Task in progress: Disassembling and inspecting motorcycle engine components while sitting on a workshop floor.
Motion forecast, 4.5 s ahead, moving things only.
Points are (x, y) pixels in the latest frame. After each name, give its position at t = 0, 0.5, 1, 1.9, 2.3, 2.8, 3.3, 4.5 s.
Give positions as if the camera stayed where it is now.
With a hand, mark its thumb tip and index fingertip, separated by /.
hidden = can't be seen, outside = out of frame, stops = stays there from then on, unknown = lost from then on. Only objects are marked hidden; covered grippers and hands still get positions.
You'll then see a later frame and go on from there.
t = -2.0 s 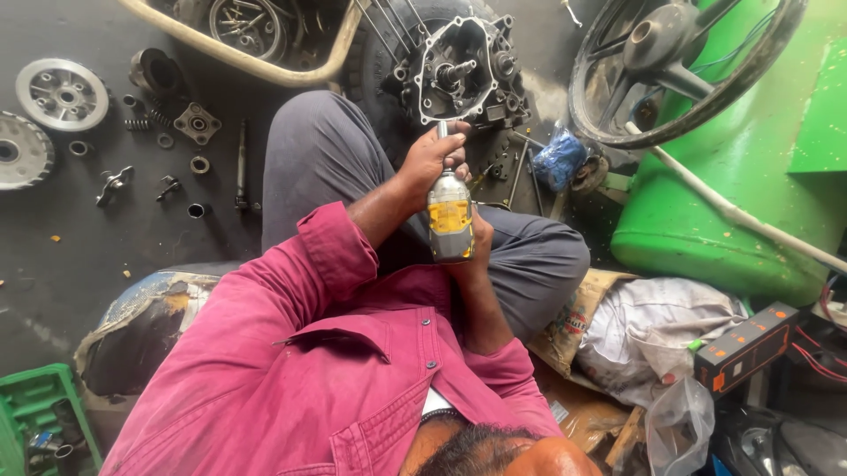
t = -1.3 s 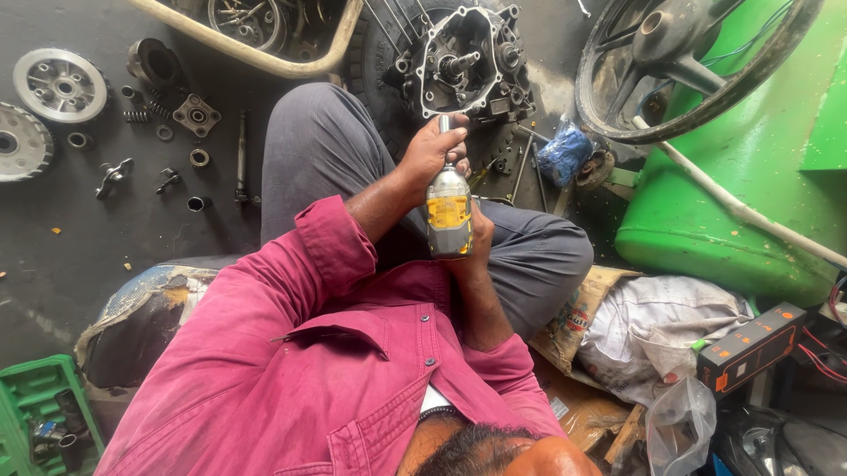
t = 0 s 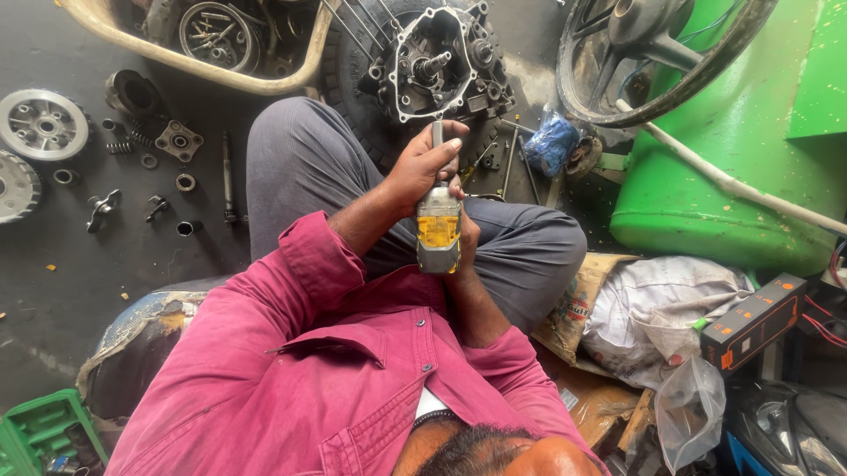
yellow and black cordless impact wrench: (438, 227) (437, 228) (438, 223) (437, 225) (438, 226) (444, 225) (439, 226) (556, 187)
right hand: (422, 214)/(436, 199) (422, 213)/(436, 198) (423, 213)/(444, 192) (420, 214)/(434, 201) (421, 215)/(434, 202) (428, 214)/(455, 192) (423, 216)/(442, 196) (523, 203)/(531, 192)

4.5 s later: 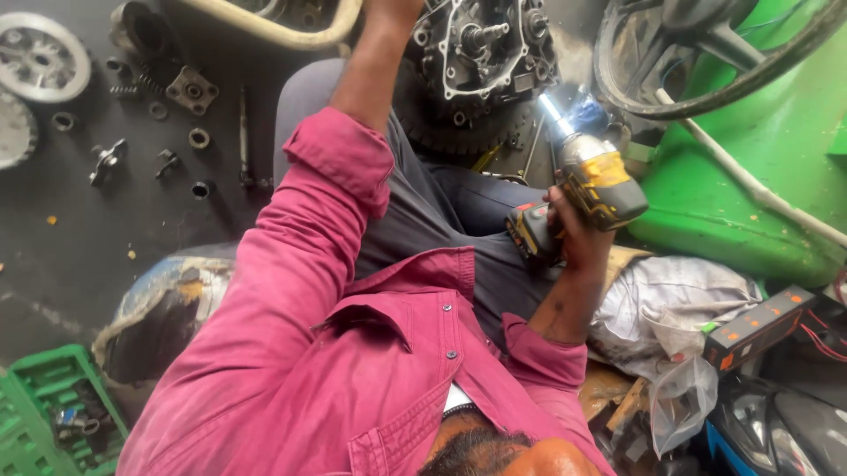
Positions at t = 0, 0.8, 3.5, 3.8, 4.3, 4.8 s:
yellow and black cordless impact wrench: (592, 178) (540, 34) outside (535, 4) (430, 132) (425, 131)
right hand: (554, 192)/(563, 180) (512, 76)/(520, 65) (501, 54)/(514, 29) (505, 60)/(521, 36) (432, 137)/(450, 113) (426, 136)/(448, 116)

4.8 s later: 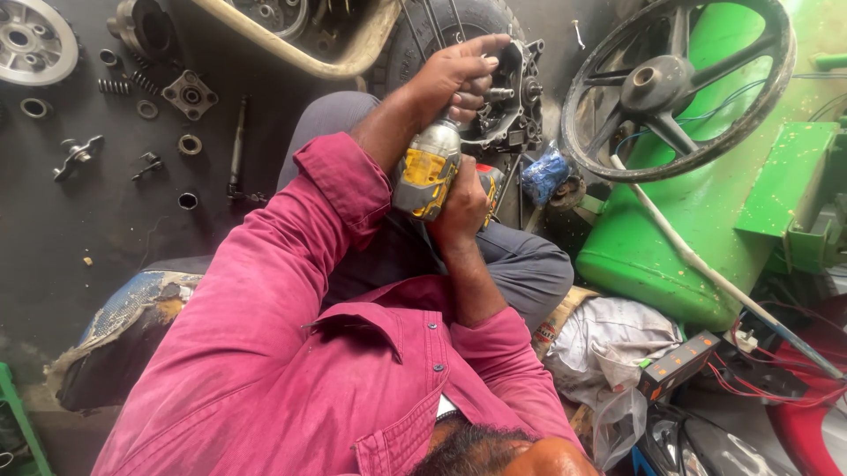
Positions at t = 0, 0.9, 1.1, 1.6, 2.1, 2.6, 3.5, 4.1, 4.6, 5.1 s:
yellow and black cordless impact wrench: (429, 169) (512, 140) (560, 118) (548, 103) (553, 94) (550, 92) (538, 73) (533, 72) (542, 72) (569, 81)
left hand: (490, 65)/(509, 41) (462, 12)/(467, 30) (454, 13)/(459, 29) (473, 92)/(478, 71) (486, 77)/(476, 79) (481, 72)/(477, 74) (500, 50)/(488, 58) (510, 57)/(498, 49) (453, 51)/(457, 54) (433, 67)/(444, 56)
right hand: (429, 173)/(453, 160) (487, 159)/(492, 149) (517, 142)/(525, 132) (507, 136)/(510, 125) (511, 135)/(511, 119) (506, 128)/(508, 117) (505, 112)/(509, 95) (497, 112)/(505, 108) (508, 113)/(516, 106) (529, 119)/(536, 101)

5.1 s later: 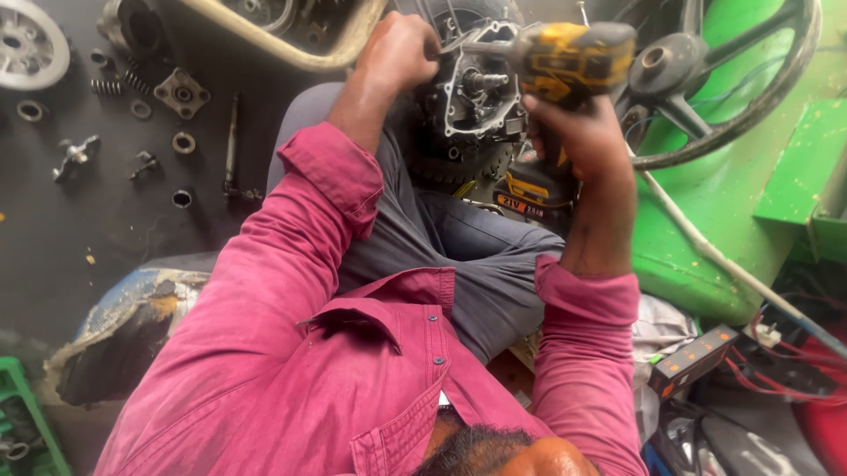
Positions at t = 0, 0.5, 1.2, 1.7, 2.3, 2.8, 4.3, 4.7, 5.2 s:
yellow and black cordless impact wrench: (566, 66) (567, 186) (547, 201) (545, 203) (528, 197) (524, 189) (561, 114) (562, 99) (562, 101)
left hand: (429, 62)/(439, 50) (426, 52)/(418, 43) (444, 44)/(426, 30) (443, 51)/(431, 36) (437, 47)/(428, 29) (435, 42)/(429, 29) (449, 41)/(439, 29) stops
right hand: (527, 107)/(534, 89) (543, 186)/(531, 176) (524, 191)/(521, 185) (526, 188)/(527, 182) (511, 186)/(510, 181) (509, 178)/(506, 177) (536, 141)/(540, 126) (536, 128)/(538, 125) (536, 130)/(538, 130)

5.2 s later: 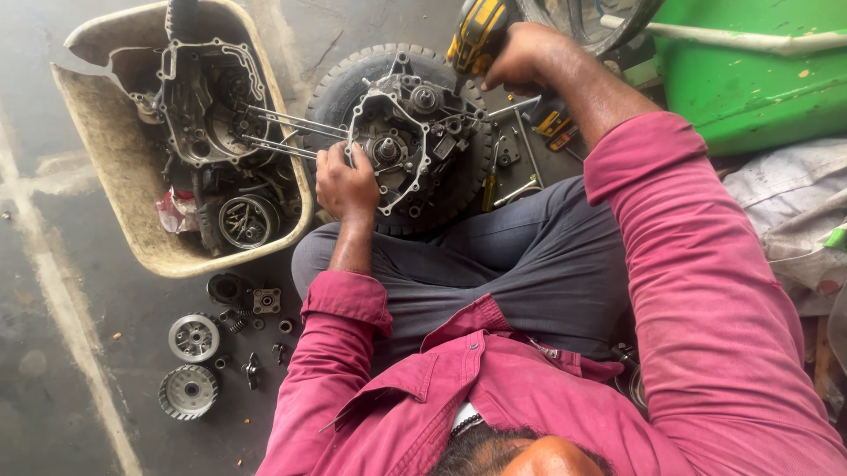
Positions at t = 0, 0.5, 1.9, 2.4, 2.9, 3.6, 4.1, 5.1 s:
yellow and black cordless impact wrench: (482, 40) (487, 42) (487, 52) (492, 50) (488, 48) (569, 6) outside outside
right hand: (490, 87)/(497, 78) (491, 87)/(499, 75) (490, 92)/(503, 84) (489, 88)/(503, 76) (484, 86)/(506, 84) (526, 85)/(532, 65) (542, 70)/(554, 40) (525, 44)/(520, 45)

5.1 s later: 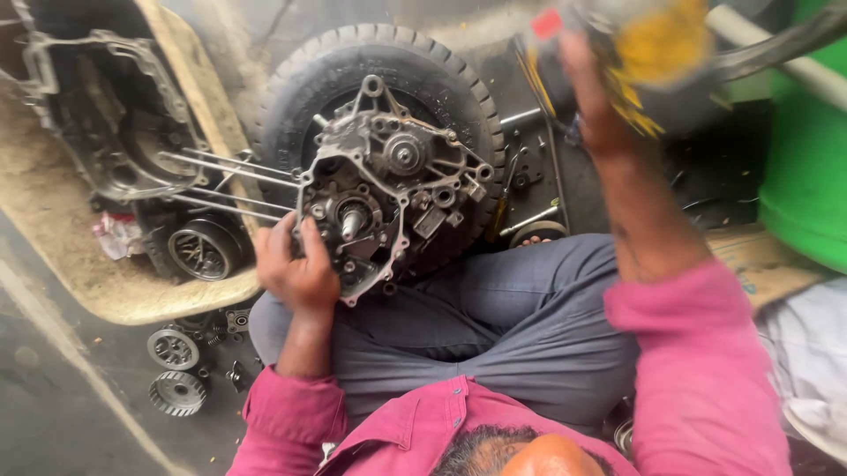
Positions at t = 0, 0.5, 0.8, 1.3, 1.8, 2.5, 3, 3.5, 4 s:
yellow and black cordless impact wrench: (635, 56) (539, 56) (531, 91) outside stops
silver T-handle socket wrench: (556, 165) (556, 165) (556, 165) (556, 165) (556, 165) (556, 165) (556, 165) (568, 175) (660, 199)
left hand: (306, 220)/(297, 210) (311, 224)/(302, 215) (309, 224)/(301, 215) (286, 259)/(250, 241) (442, 348)/(436, 331) (382, 309)/(371, 301) (376, 274)/(345, 263) (377, 271)/(346, 260) (373, 262)/(344, 252)
right hand: (574, 46)/(566, 38) outside (499, 17)/(511, 5) (527, 199)/(501, 199) (443, 283)/(414, 293) (544, 198)/(540, 184) (546, 184)/(561, 179) (562, 178)/(585, 164) (636, 180)/(644, 177)

